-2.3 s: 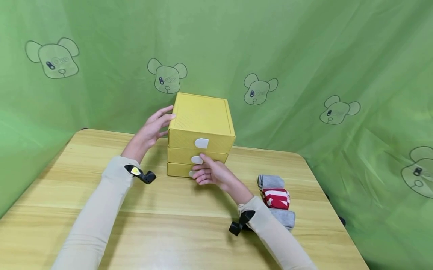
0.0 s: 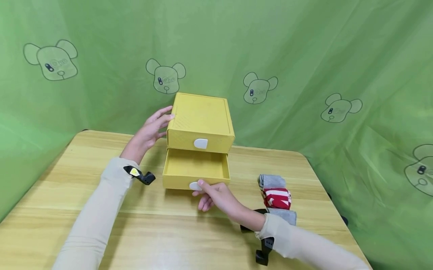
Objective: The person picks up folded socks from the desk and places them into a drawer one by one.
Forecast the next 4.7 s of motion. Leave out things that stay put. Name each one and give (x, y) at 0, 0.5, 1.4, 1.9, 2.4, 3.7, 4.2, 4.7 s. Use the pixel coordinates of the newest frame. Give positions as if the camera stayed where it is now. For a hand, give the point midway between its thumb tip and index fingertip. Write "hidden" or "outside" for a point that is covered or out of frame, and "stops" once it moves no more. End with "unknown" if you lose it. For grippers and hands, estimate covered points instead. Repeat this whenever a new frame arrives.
yellow drawer with white handle: (196, 183) (196, 191) stops
folded black socks: (255, 218) (255, 218) (255, 218) (255, 218) (255, 218) (251, 211) (249, 190) (218, 172)
right hand: (207, 187) (206, 196) (209, 209) (244, 208) (255, 205) (255, 207) (253, 186) (226, 166)

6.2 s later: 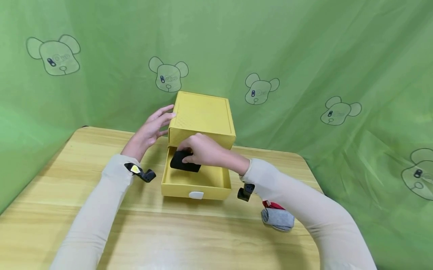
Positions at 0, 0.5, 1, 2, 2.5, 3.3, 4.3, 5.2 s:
right hand: (192, 157) (190, 161) (186, 164) (185, 162) (186, 159) (200, 152) (268, 152) (279, 176)

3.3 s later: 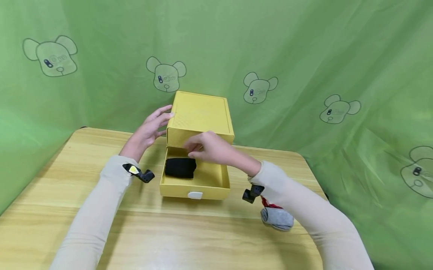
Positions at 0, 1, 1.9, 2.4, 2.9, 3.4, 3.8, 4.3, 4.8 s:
folded light gray socks: hidden (270, 181) (270, 181) (270, 181) (269, 180) (267, 180) (265, 180) (260, 165) (244, 157)
right hand: (198, 152) (267, 151) (278, 176) (277, 180) (277, 180) (276, 178) (276, 176) (271, 162) (256, 154)

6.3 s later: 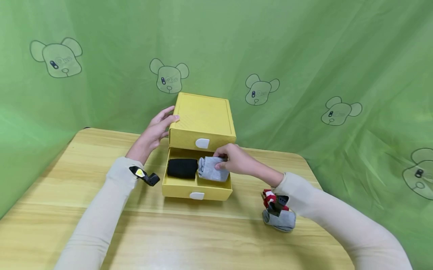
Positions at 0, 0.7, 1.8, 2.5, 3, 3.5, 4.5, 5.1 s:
right hand: (225, 166) (224, 165) (221, 166) (221, 166) (220, 165) (221, 162) (202, 186) (199, 227)

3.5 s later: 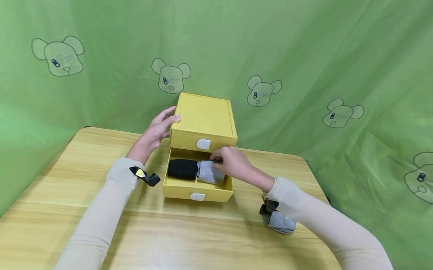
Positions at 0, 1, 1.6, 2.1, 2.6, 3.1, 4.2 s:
right hand: (222, 163) (203, 187) (200, 229) (201, 211) (203, 207) (204, 200) (204, 198)

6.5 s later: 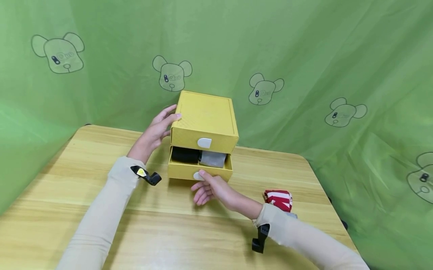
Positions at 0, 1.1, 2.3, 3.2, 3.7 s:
yellow drawer with white handle: (200, 173) (200, 164) (200, 158) stops
yellow drawer with white handle: hidden (195, 172) (195, 172) (197, 171) (196, 186)
right hand: (206, 180) (206, 169) (214, 170) (208, 176) (208, 191)

